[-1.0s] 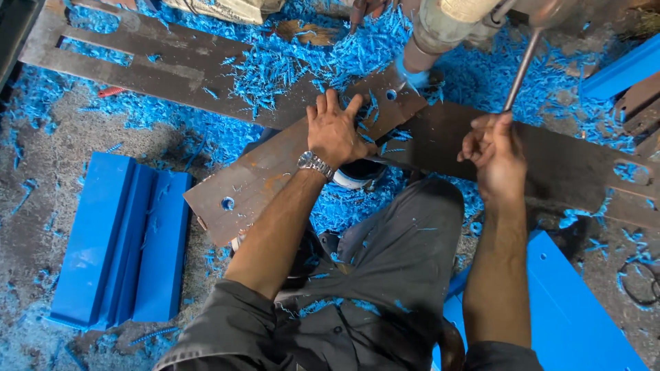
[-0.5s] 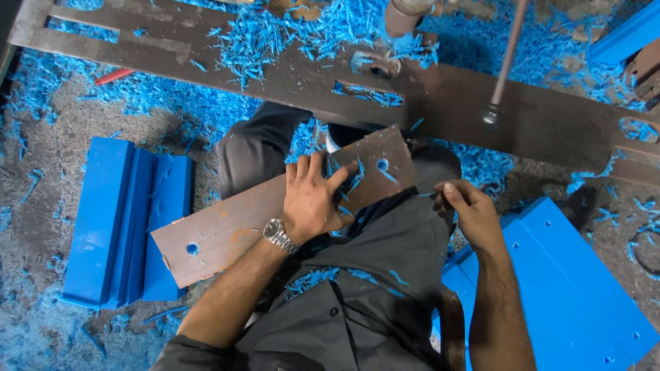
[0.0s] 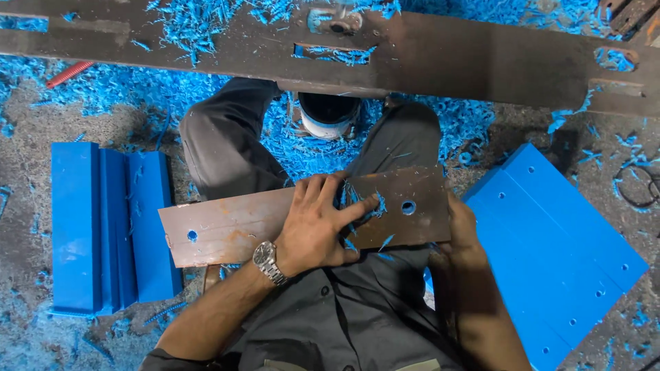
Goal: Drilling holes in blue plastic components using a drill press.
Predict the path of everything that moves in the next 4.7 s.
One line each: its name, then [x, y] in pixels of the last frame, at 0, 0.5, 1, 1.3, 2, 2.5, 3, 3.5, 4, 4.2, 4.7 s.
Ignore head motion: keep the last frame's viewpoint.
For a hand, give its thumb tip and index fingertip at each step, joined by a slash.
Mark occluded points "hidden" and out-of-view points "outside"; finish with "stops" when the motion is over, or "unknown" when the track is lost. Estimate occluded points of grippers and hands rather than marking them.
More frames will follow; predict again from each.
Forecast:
rusty metal template plate with two holes: [304, 220] [309, 218] [307, 237] [304, 243] [311, 238] [310, 224] [309, 158] [317, 132] stops
drilled blue plastic bar: hidden hidden hidden hidden hidden [315, 262] [315, 262] [323, 217] [460, 239] [543, 248] [586, 273]
left hand: [353, 255]/[377, 199] [352, 261]/[376, 207] [346, 289]/[377, 236] [354, 294]/[389, 247] [304, 280]/[326, 223] [278, 267]/[301, 211] [283, 199]/[302, 146] [270, 169]/[260, 135] [311, 173]/[309, 148] [342, 177]/[346, 152] [377, 198]/[386, 173]
right hand: [448, 185]/[421, 183] [416, 207]/[404, 197] [387, 200]/[382, 198] [416, 169]/[410, 156] [438, 227]/[445, 223] [454, 193]/[460, 189] [427, 154]/[442, 144] [319, 249]/[309, 187] [439, 272]/[460, 206] [507, 280]/[563, 236] [563, 260]/[612, 284]

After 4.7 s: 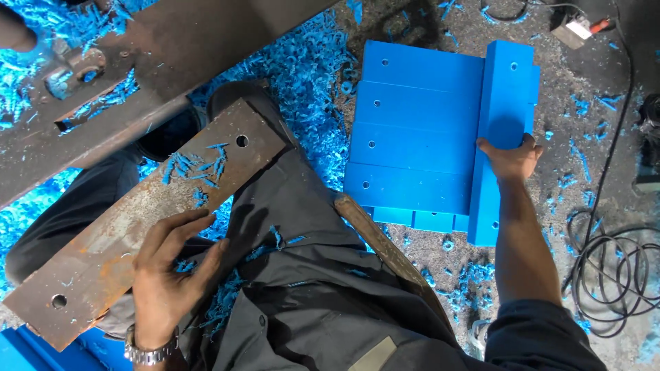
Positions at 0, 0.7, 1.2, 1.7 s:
drilled blue plastic bar: [501, 142] [515, 136] [503, 116] [468, 137]
left hand: [220, 242]/[206, 217] [250, 227]/[239, 202] stops
right hand: [481, 143]/[532, 134] [492, 138]/[549, 131] [476, 117]/[540, 111] [444, 145]/[494, 130]

